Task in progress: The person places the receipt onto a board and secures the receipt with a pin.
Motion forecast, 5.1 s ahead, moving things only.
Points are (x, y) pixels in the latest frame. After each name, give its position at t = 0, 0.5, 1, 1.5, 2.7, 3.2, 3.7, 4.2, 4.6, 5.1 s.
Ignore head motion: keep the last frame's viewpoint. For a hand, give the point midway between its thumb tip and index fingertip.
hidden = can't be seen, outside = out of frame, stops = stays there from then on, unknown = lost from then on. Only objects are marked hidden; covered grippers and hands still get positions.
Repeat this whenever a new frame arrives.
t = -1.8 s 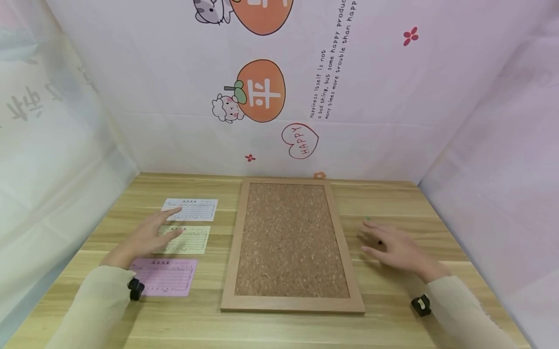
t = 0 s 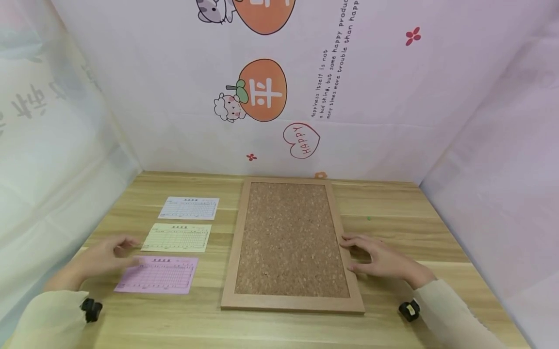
pink receipt: (157, 274) (158, 274) (157, 275) (158, 275) (158, 273) (159, 268) (171, 251) (185, 231) (205, 220) (233, 213)
left hand: (147, 254) (148, 262) (148, 266) (147, 267) (151, 258) (152, 246) (161, 231) (176, 213) (194, 204) (223, 198)

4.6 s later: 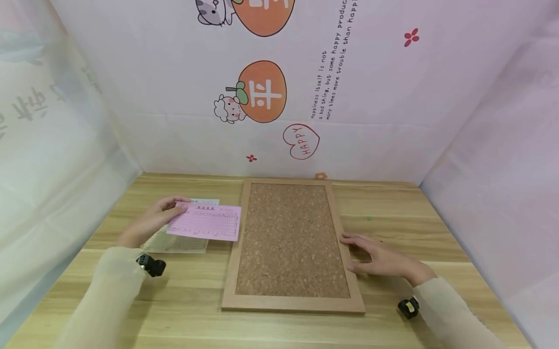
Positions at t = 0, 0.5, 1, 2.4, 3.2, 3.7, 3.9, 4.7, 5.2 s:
pink receipt: (205, 221) (234, 214) (258, 211) (287, 201) (290, 197) (289, 202) stops
left hand: (194, 206) (223, 199) (246, 195) (275, 186) (274, 185) (272, 191) (270, 194) (268, 198) (268, 200)
right hand: (350, 252) (350, 252) (350, 252) (334, 208) (320, 197) (319, 202) (319, 203) stops

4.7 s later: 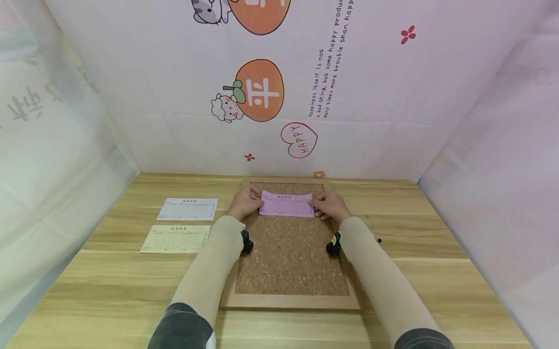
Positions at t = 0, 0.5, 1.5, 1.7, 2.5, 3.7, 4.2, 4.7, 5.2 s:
right hand: (317, 204) (316, 205) (316, 205) (316, 205) (316, 204) (317, 204) (326, 200) (348, 199) (370, 208)

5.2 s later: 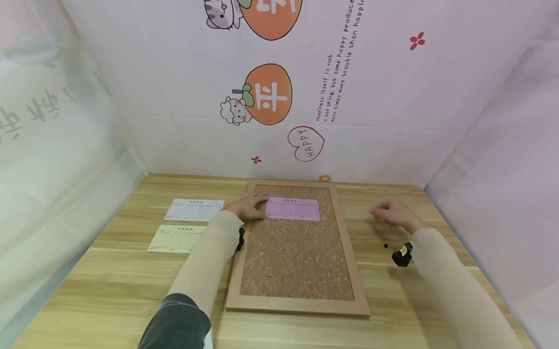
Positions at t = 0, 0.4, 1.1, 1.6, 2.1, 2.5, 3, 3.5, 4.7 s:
green pushpin: (374, 221) (374, 221) (373, 221) (373, 221) (374, 221) (373, 219) (364, 210) (346, 200) (299, 198)
right hand: (376, 212) (382, 217) (380, 220) (381, 222) (382, 221) (379, 218) (370, 210) (350, 198) (305, 196)

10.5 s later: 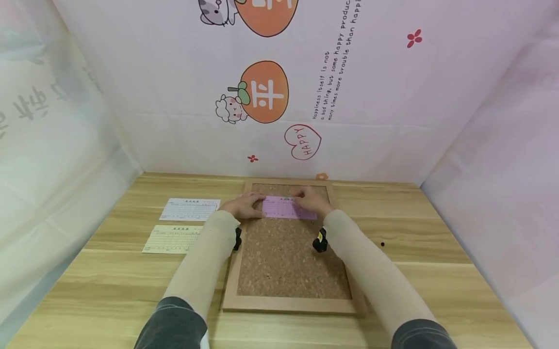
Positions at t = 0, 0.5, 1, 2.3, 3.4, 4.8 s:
right hand: (298, 198) (309, 203) (329, 212) (342, 219) stops

